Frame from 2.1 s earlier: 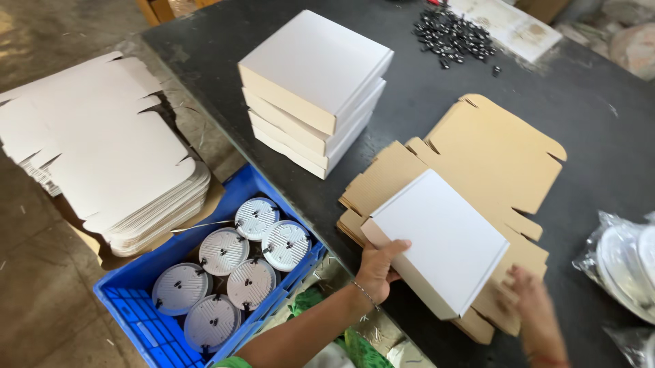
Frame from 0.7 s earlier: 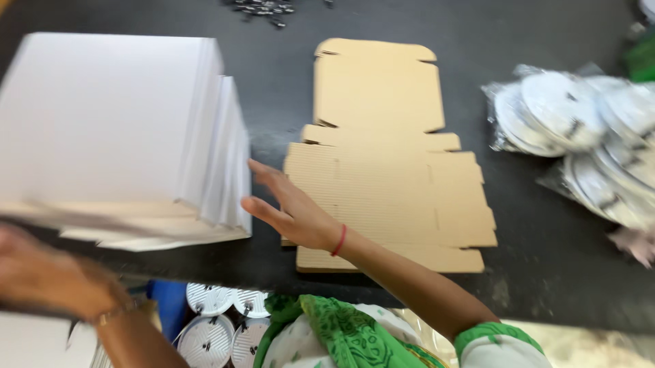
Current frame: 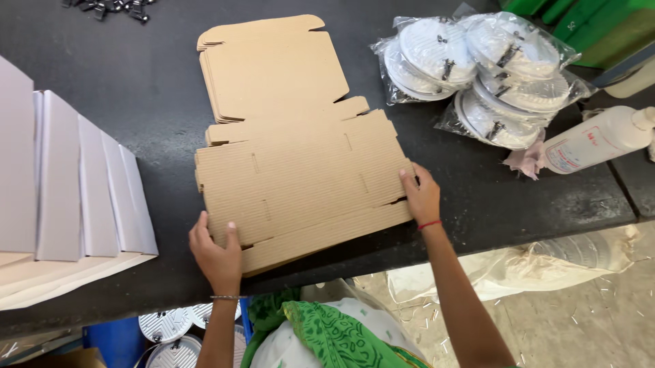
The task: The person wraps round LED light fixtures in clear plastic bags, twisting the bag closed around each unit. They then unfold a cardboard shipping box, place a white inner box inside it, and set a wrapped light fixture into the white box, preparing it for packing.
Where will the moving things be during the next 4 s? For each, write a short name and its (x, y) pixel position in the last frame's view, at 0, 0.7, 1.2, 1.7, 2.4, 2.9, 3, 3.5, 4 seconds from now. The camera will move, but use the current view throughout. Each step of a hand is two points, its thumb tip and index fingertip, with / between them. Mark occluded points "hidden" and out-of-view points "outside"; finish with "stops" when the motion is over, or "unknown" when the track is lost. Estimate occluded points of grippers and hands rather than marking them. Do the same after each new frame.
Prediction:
brown and white foldable cardboard box: (297, 148) (306, 144) (306, 135) (307, 135) (312, 124) (309, 134) (309, 133) (308, 141) (307, 146)
left hand: (229, 225)/(204, 213) (235, 228)/(233, 220) (328, 213)/(304, 190) (255, 126)/(255, 141) (266, 134)/(247, 127) (290, 136)/(282, 124) (291, 128)/(285, 124) (217, 143)/(229, 139) (306, 259)/(298, 233)
right hand: (402, 173)/(409, 164) (408, 174)/(401, 170) (327, 209)/(338, 174) (359, 113)/(354, 115) (353, 131)/(367, 109) (332, 131)/(332, 120) (332, 122)/(333, 120) (403, 124)/(384, 137) (358, 259)/(357, 241)

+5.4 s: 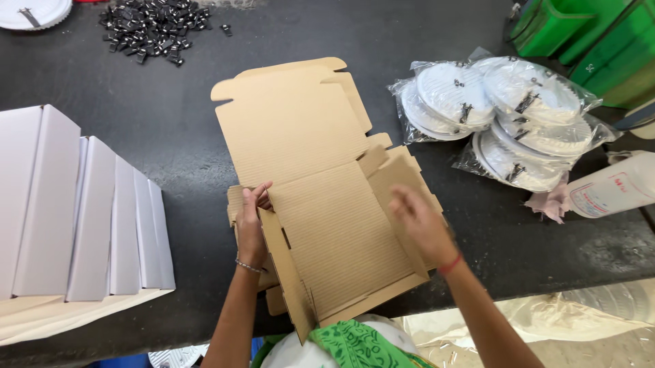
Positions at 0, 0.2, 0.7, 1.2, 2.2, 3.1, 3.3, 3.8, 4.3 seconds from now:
brown and white foldable cardboard box: (319, 194) (322, 195) (324, 188) (339, 200) (331, 184) (345, 179) (343, 173) (347, 172) (318, 158)
left hand: (243, 190)/(269, 183) (242, 189)/(273, 183) (251, 196)/(285, 195) (268, 223)/(254, 189) (295, 198)/(270, 186) (324, 261)/(317, 255) (361, 246)/(342, 221) (342, 233)/(330, 226) (357, 239)/(353, 212)
right hand: (393, 209)/(391, 195) (394, 168)/(400, 160) (377, 169)/(368, 174) (387, 288)/(373, 289) (345, 281)/(328, 265) (381, 246)/(370, 232) (373, 239)/(372, 228) (353, 240)/(364, 235) (430, 204)/(412, 180)

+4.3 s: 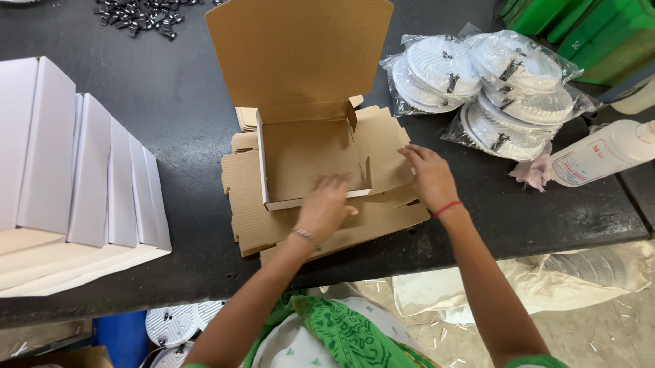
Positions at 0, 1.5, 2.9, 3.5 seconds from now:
brown and white foldable cardboard box: (310, 128) (333, 157) (329, 153) (284, 142)
left hand: (348, 206)/(344, 180) (311, 249)/(310, 231) (329, 219)/(311, 221) (317, 224)/(326, 200)
right hand: (418, 171)/(401, 148) (387, 214)/(350, 200) (334, 216)/(341, 200) (440, 88)/(467, 57)

